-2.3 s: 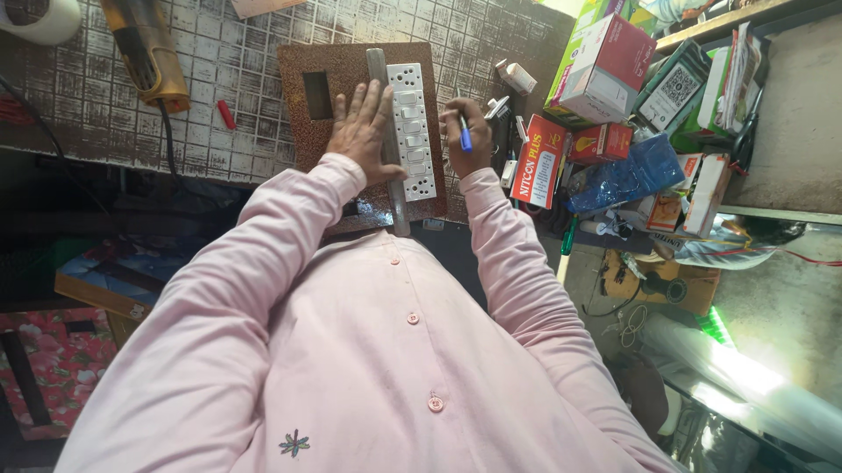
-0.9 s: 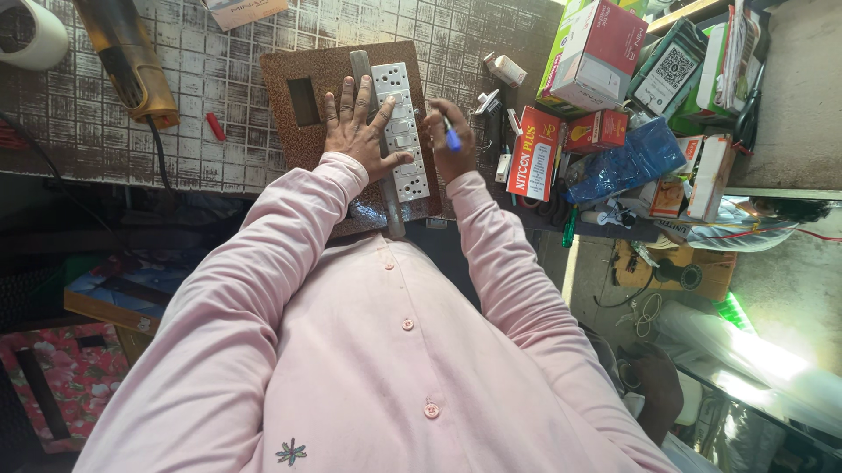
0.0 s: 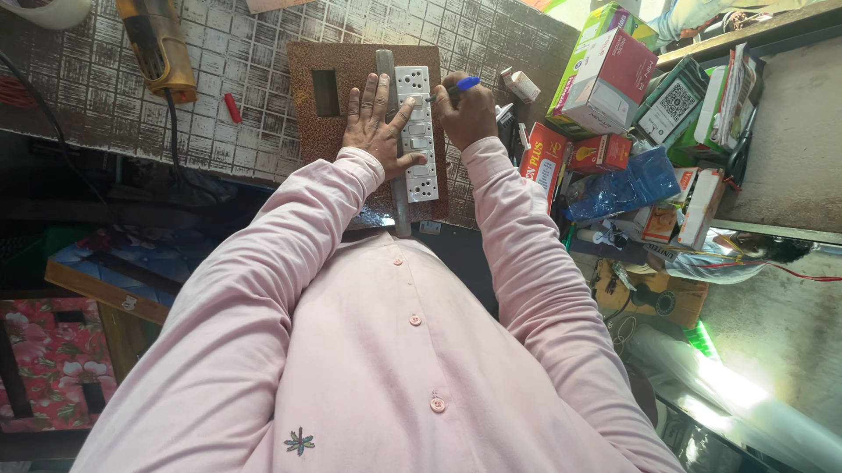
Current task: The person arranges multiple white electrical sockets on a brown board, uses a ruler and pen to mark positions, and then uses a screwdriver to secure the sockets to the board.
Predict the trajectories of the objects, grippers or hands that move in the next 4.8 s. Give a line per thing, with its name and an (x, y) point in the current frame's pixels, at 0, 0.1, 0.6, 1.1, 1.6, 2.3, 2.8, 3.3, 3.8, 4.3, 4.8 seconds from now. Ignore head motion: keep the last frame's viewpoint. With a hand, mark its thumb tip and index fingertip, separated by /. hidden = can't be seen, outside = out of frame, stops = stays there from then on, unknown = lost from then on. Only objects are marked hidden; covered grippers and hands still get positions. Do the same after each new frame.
pen with blue cap: (457, 88) (454, 89) (434, 83) (422, 92) (472, 84) (478, 107) (460, 108) (455, 106) (434, 101) (422, 109) (431, 109)
right hand: (436, 84)/(442, 83) (433, 86)/(439, 84) (415, 80)/(420, 79) (403, 86)/(408, 81) (454, 76)/(456, 78) (464, 97)/(467, 99) (441, 103)/(446, 103) (435, 102)/(441, 100) (415, 97)/(421, 96) (405, 106)/(411, 102) (414, 104)/(417, 102)

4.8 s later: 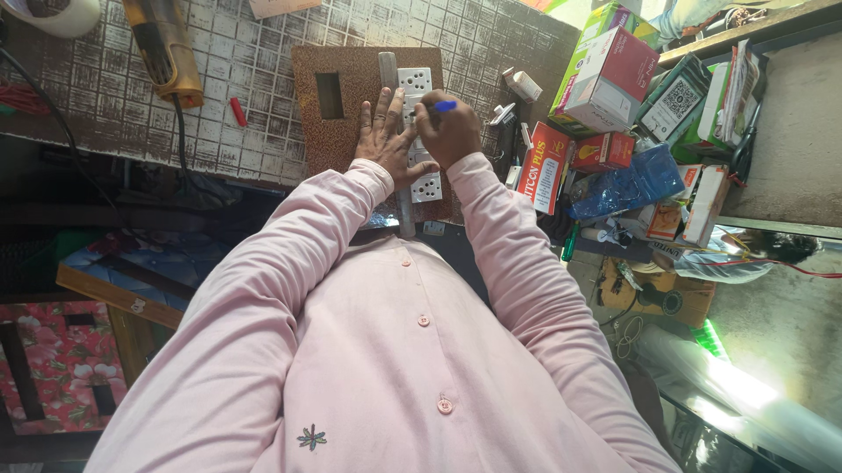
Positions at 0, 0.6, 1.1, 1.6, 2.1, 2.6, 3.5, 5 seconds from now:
pen with blue cap: (434, 110) (481, 133) (503, 172) (490, 140) (455, 135) (452, 137) (464, 129) (448, 119)
left hand: (441, 169)/(425, 104) (438, 167)/(423, 108) (426, 186)/(415, 123) (432, 183)/(417, 124) (432, 183)/(417, 123) (431, 185)/(416, 126) (428, 179)/(417, 125) (432, 177)/(420, 125)
right hand: (417, 105)/(420, 104) (465, 126)/(466, 126) (489, 162)/(489, 163) (473, 131)/(475, 133) (442, 128)/(446, 116) (442, 132)/(444, 121) (455, 114)/(454, 110) (433, 110)/(436, 115)

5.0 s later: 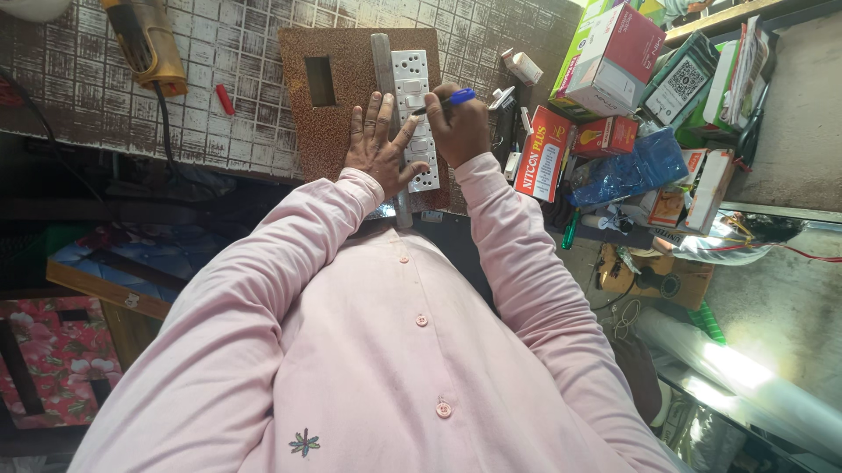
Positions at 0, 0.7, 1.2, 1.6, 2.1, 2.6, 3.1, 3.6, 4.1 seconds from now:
pen with blue cap: (445, 104) (427, 110) (440, 107) (474, 133) (483, 159) (480, 149) (467, 129) (461, 127) (455, 126)
left hand: (429, 165)/(416, 110) (427, 167)/(414, 111) (429, 167)/(415, 110) (426, 167)/(415, 112) (417, 180)/(406, 117) (424, 184)/(413, 129) stops
right hand: (429, 95)/(433, 100) (410, 104)/(416, 104) (425, 99)/(426, 99) (464, 128)/(465, 115) (477, 154)/(477, 140) (473, 144)/(474, 129) (454, 124)/(456, 123) (448, 123)/(453, 121) (442, 123)/(446, 121)

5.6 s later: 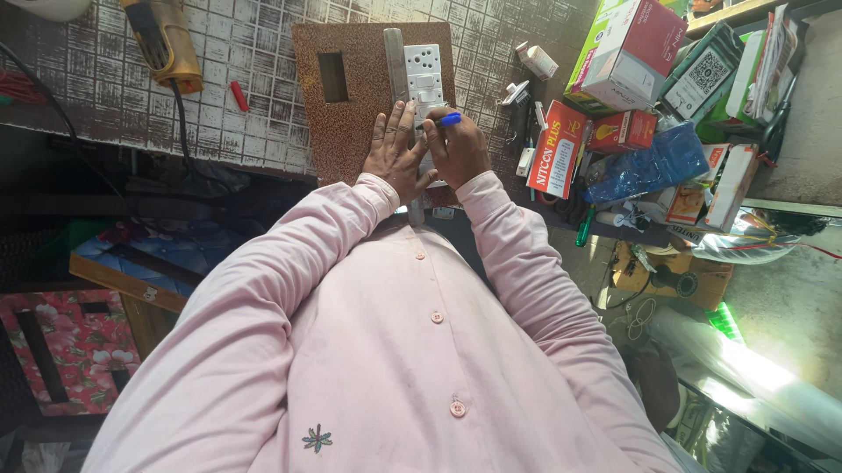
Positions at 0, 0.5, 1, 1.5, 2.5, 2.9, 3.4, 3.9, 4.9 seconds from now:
pen with blue cap: (438, 124) (496, 124) (493, 143) (482, 137) (469, 143) (468, 144) (465, 150) (491, 144) (469, 140)
left hand: (435, 173)/(428, 120) (444, 175)/(434, 123) (435, 192)/(429, 140) (435, 191)/(431, 140) unknown
right hand: (428, 123)/(431, 118) (480, 118)/(482, 117) (480, 138)/(481, 138) (468, 135)/(470, 133) (454, 147)/(458, 142) (453, 148)/(458, 143) (453, 148)/(458, 145) (478, 137)/(480, 136) (453, 136)/(458, 134)

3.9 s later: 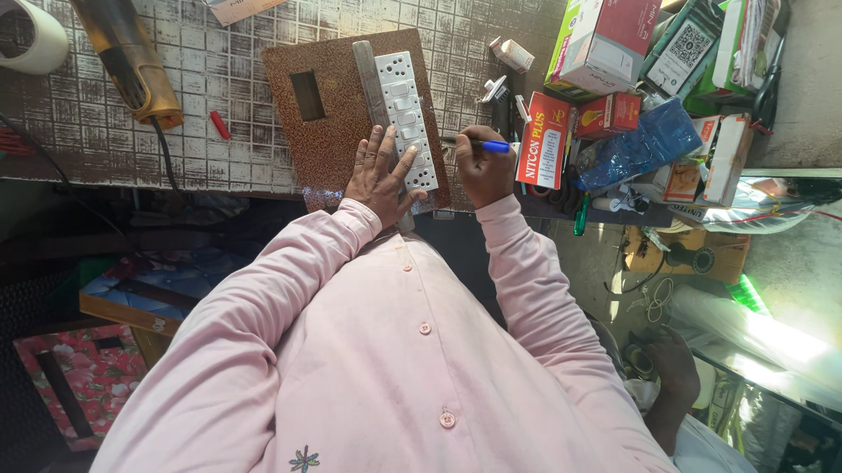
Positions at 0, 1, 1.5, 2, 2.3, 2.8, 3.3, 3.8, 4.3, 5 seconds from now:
pen with blue cap: (475, 143) (453, 142) (433, 140) (423, 147) (451, 136) (482, 155) (477, 161) (459, 158) (452, 156) (429, 160)
right hand: (461, 137)/(463, 137) (436, 140)/(441, 137) (419, 137)/(422, 135) (407, 147)/(410, 140) (438, 128)/(438, 126) (472, 146)/(472, 146) (462, 152)/(462, 153) (446, 154)/(449, 152) (439, 153)/(442, 150) (416, 158)/(419, 154)

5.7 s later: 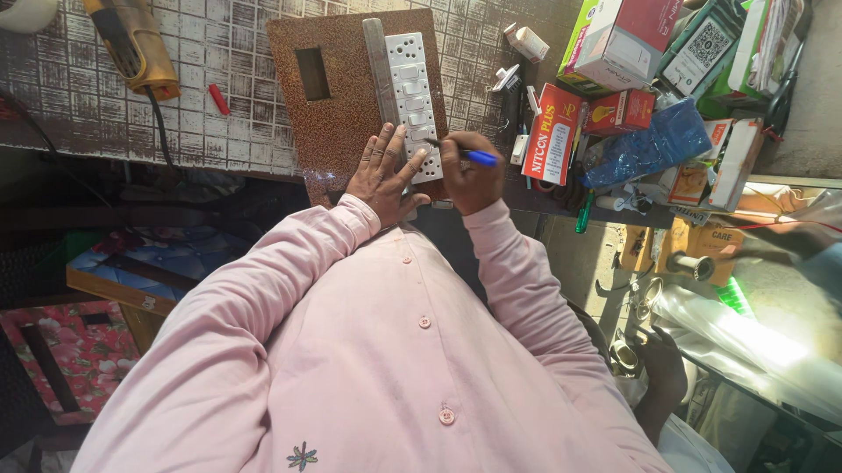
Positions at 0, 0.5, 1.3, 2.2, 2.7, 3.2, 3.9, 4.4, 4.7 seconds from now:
pen with blue cap: (460, 151) (491, 179) (493, 182) (485, 199) (489, 205) (493, 199) (497, 206) (478, 193) (468, 191)
left hand: (428, 199)/(424, 151) (416, 227)/(412, 176) (419, 225)/(417, 175) (409, 261)/(413, 239) (406, 264)/(416, 248) (414, 247)/(412, 206) (431, 234)/(424, 184) stops
right hand: (449, 141)/(449, 140) (479, 169)/(478, 169) (479, 171)/(479, 172) (473, 200)/(471, 184) (475, 206)/(476, 192) (481, 196)/(481, 183) (482, 195)/(486, 187) (456, 185)/(465, 181) (450, 182)/(458, 178)

